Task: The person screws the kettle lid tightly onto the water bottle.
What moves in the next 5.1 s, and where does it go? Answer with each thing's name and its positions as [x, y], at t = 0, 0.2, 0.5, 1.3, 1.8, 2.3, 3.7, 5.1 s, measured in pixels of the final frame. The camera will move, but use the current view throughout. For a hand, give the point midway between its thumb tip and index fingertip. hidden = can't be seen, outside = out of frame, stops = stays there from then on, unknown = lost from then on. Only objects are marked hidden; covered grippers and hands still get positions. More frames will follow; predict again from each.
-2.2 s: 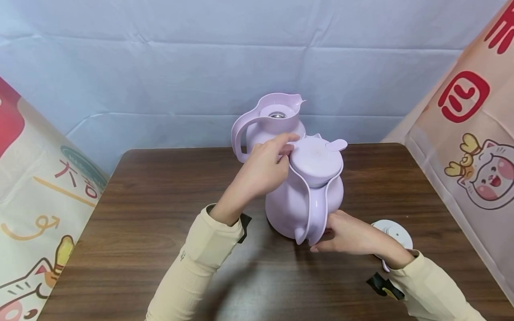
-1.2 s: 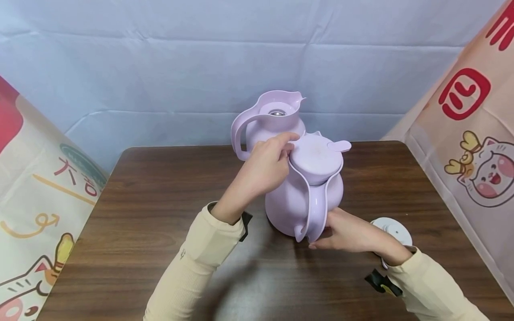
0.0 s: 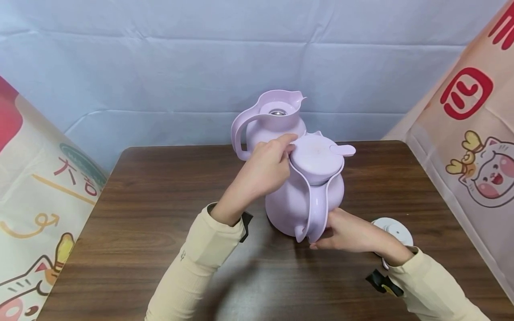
left hand: [297, 144] [297, 145] [298, 142] [297, 152] [290, 154] [298, 148] [290, 155] [286, 155]

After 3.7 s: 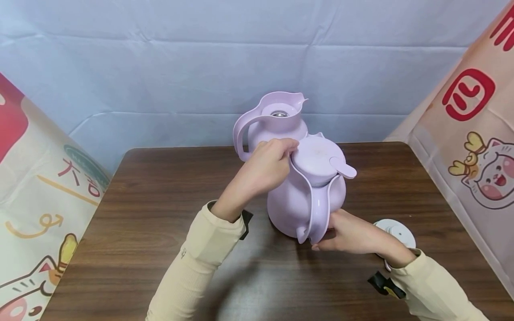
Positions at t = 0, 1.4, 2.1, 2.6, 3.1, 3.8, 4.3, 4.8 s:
left hand: [292, 156] [288, 155] [295, 156] [299, 153] [300, 150] [296, 148] [277, 170] [264, 199]

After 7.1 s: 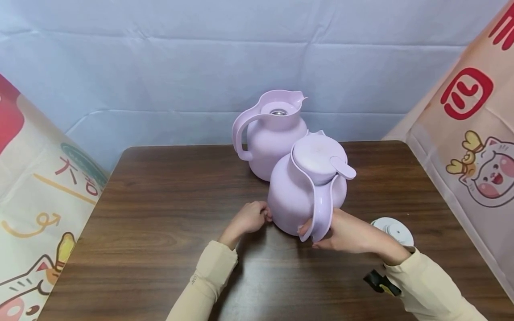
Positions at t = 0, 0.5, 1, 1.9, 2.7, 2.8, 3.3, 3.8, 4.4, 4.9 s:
lilac thermos jug: [308, 192] [316, 188] [329, 180] [336, 171] [336, 171] [336, 171] [340, 168] [348, 162] [358, 150] [363, 141]
lilac jug lid with lever: [320, 154] [331, 150] [347, 143] [355, 135] [355, 135] [355, 135] [360, 132] [369, 125] [382, 113] [388, 103]
left hand: [274, 215] [282, 211] [294, 208] [301, 200] [271, 210] stops
right hand: [313, 239] [322, 234] [335, 224] [345, 212] [346, 212] [346, 212] [354, 208] [362, 200] [373, 184] [380, 171]

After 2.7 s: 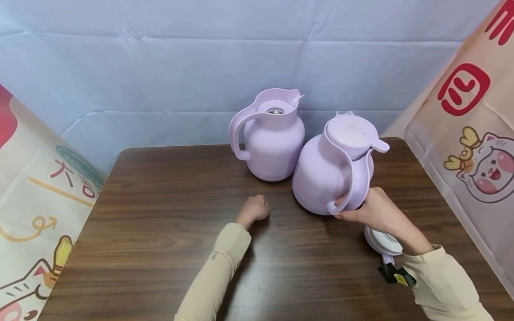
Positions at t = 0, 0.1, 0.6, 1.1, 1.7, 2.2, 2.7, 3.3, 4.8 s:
lilac thermos jug: [333, 169] [333, 169] [338, 166] [346, 160] [356, 148] [361, 139] [365, 133] stops
lilac jug lid with lever: [353, 133] [352, 133] [357, 130] [366, 123] [379, 110] [385, 100] [387, 95] stops
right hand: [344, 211] [344, 211] [353, 207] [361, 198] [371, 182] [378, 168] [384, 162] [386, 156] [390, 166]

